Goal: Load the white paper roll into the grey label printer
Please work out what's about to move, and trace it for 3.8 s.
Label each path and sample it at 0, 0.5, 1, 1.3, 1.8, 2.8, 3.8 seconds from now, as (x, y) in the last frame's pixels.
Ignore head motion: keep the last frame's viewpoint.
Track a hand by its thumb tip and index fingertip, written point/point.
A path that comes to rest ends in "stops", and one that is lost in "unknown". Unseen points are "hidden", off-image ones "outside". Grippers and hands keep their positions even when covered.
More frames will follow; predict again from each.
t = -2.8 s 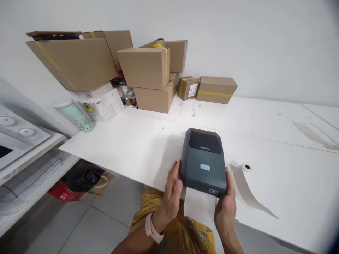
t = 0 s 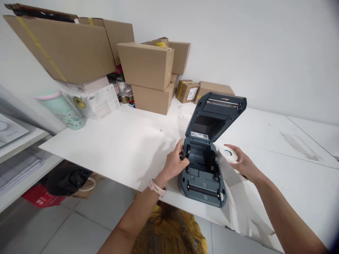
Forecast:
grey label printer: (204, 157) (205, 158) (205, 156) (204, 151) (203, 150) (204, 151) (206, 154)
narrow white paper roll: hidden (244, 179) (215, 167) (197, 159) (198, 165) (204, 169) (204, 169)
left hand: (186, 160)/(182, 138) (186, 160)/(185, 139) (187, 160)/(186, 141) (188, 160)/(186, 141) (191, 160)/(186, 142) (191, 160)/(186, 142) (196, 216)/(203, 197)
right hand: (223, 160)/(224, 146) (246, 180)/(236, 168) unknown

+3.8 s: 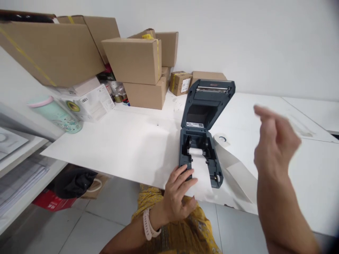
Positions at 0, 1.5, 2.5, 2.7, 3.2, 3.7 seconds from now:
grey label printer: (200, 141) (203, 154) (203, 153) (202, 152) (202, 152) (207, 147)
left hand: (195, 198)/(200, 180) (194, 167)/(184, 150) (211, 188)/(208, 210) (199, 187)/(199, 210) (187, 177)/(183, 155) (177, 146)/(175, 131)

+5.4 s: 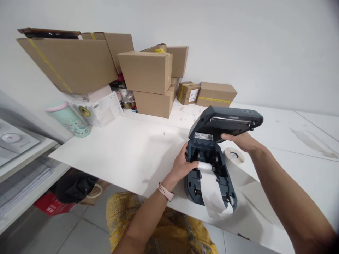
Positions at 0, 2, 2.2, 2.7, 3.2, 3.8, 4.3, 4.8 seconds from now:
wide white paper roll: (233, 158) (233, 158) (233, 158) (233, 158) (233, 158) (233, 158) (234, 158) (244, 150)
narrow white paper roll: (204, 167) (202, 158) (200, 163) (201, 164) (283, 184) (242, 183) stops

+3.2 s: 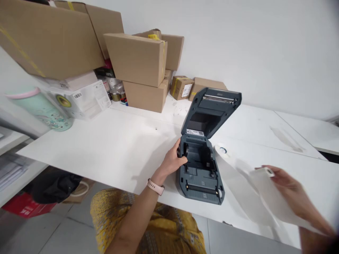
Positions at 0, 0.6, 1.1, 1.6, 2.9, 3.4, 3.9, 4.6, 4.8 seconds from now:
grey label printer: (201, 152) (203, 150) (204, 150) (202, 151) (201, 147) (200, 149) (203, 147) (208, 157) (214, 167)
wide white paper roll: (222, 153) (222, 153) (224, 153) (234, 146) (196, 155) (198, 156) (198, 156) (198, 156) hidden
narrow white paper roll: (264, 175) (229, 175) stops
left hand: (187, 159)/(183, 137) (189, 157)/(187, 137) (189, 158)/(186, 136) (187, 158)/(183, 136) (186, 158)/(182, 137) (185, 157)/(181, 138) (193, 195)/(198, 176) (195, 215)/(202, 201) (182, 212)/(190, 200)
right hand: (265, 178)/(264, 169) (229, 181)/(227, 171) (223, 162)/(217, 144) (226, 156)/(215, 148) (193, 166)/(187, 150) (187, 197)/(188, 177) (211, 196)/(201, 182) (272, 129)/(238, 114) (255, 200)/(238, 175)

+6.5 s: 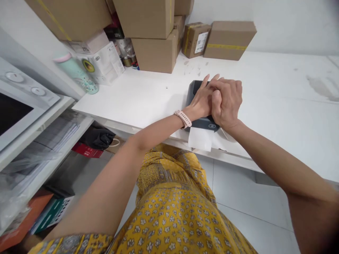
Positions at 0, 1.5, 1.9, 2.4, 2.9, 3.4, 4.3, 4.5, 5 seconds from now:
grey label printer: (203, 107) (205, 101) (205, 103) (207, 85) (206, 85) (207, 92) (206, 98) (206, 97) (207, 95)
wide white paper roll: (202, 100) (202, 100) (202, 100) (202, 100) (202, 100) (202, 100) (228, 89) (235, 87) (229, 88)
left hand: (229, 87)/(223, 88) (187, 116)/(186, 105) (191, 122)/(185, 106) (192, 82)/(186, 68) (193, 102)/(188, 92) (188, 103)/(190, 96) stops
right hand: (218, 90)/(209, 85) (211, 108)/(204, 111) (218, 121)/(222, 109) (249, 41)/(242, 27) outside/(229, 13) (215, 54)/(214, 48) unknown

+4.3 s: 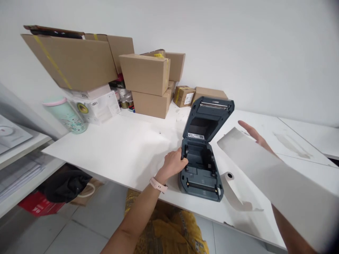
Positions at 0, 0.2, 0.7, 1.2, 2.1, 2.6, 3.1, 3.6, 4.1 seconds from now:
narrow white paper roll: (229, 178) (229, 178) (229, 178) (229, 190) (197, 163) (198, 161) (198, 159) (195, 162) (197, 163)
left hand: (183, 159)/(184, 156) (182, 159)/(185, 155) (183, 159)/(186, 153) (183, 158)/(186, 153) (184, 159)/(186, 153) (185, 159)/(180, 144) (185, 159)/(193, 147) stops

